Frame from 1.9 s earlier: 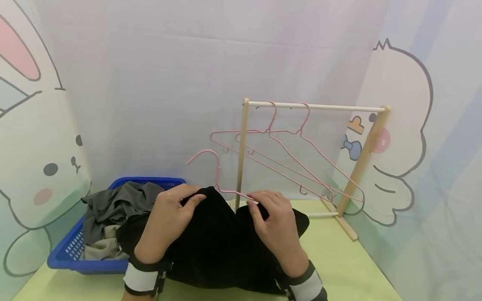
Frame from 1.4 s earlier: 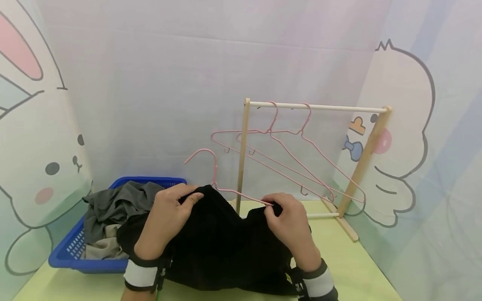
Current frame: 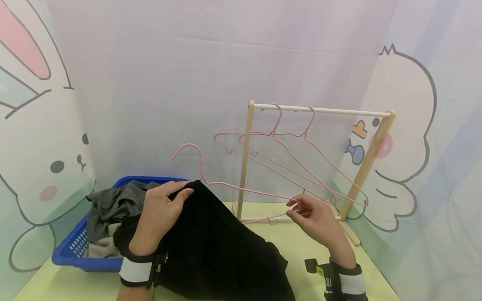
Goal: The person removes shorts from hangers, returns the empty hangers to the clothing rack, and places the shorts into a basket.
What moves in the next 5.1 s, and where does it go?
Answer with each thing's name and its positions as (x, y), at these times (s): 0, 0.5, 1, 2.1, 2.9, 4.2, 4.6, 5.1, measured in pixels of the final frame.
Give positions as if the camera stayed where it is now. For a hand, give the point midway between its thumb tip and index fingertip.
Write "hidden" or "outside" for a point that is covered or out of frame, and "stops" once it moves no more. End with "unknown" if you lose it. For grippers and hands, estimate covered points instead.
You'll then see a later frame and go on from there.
black shorts: (211, 251) (215, 252) (226, 254) (222, 254) (213, 254) (237, 269) (231, 273) (231, 273)
pink wire hanger: (203, 181) (213, 185) (231, 193) (276, 180) (316, 181) (335, 171) stops
left hand: (195, 187) (205, 191) (221, 197) (215, 196) (196, 191) (250, 226) (230, 217) (132, 200)
right hand: (289, 210) (281, 201) (262, 201) (304, 194) (343, 197) (359, 194) stops

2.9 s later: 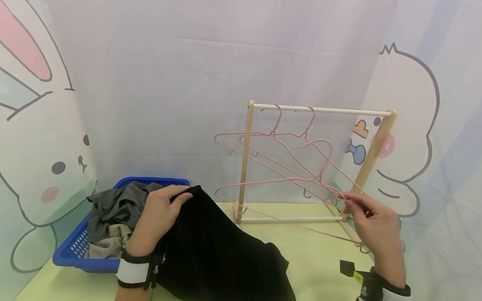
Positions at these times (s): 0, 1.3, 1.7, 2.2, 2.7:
black shorts: (212, 255) (237, 270) (234, 276) stops
pink wire hanger: (317, 181) (336, 171) stops
left hand: (196, 191) (250, 227) (230, 217) (132, 201) (72, 236)
right hand: (344, 198) (360, 194) (357, 194) (358, 194) (360, 196)

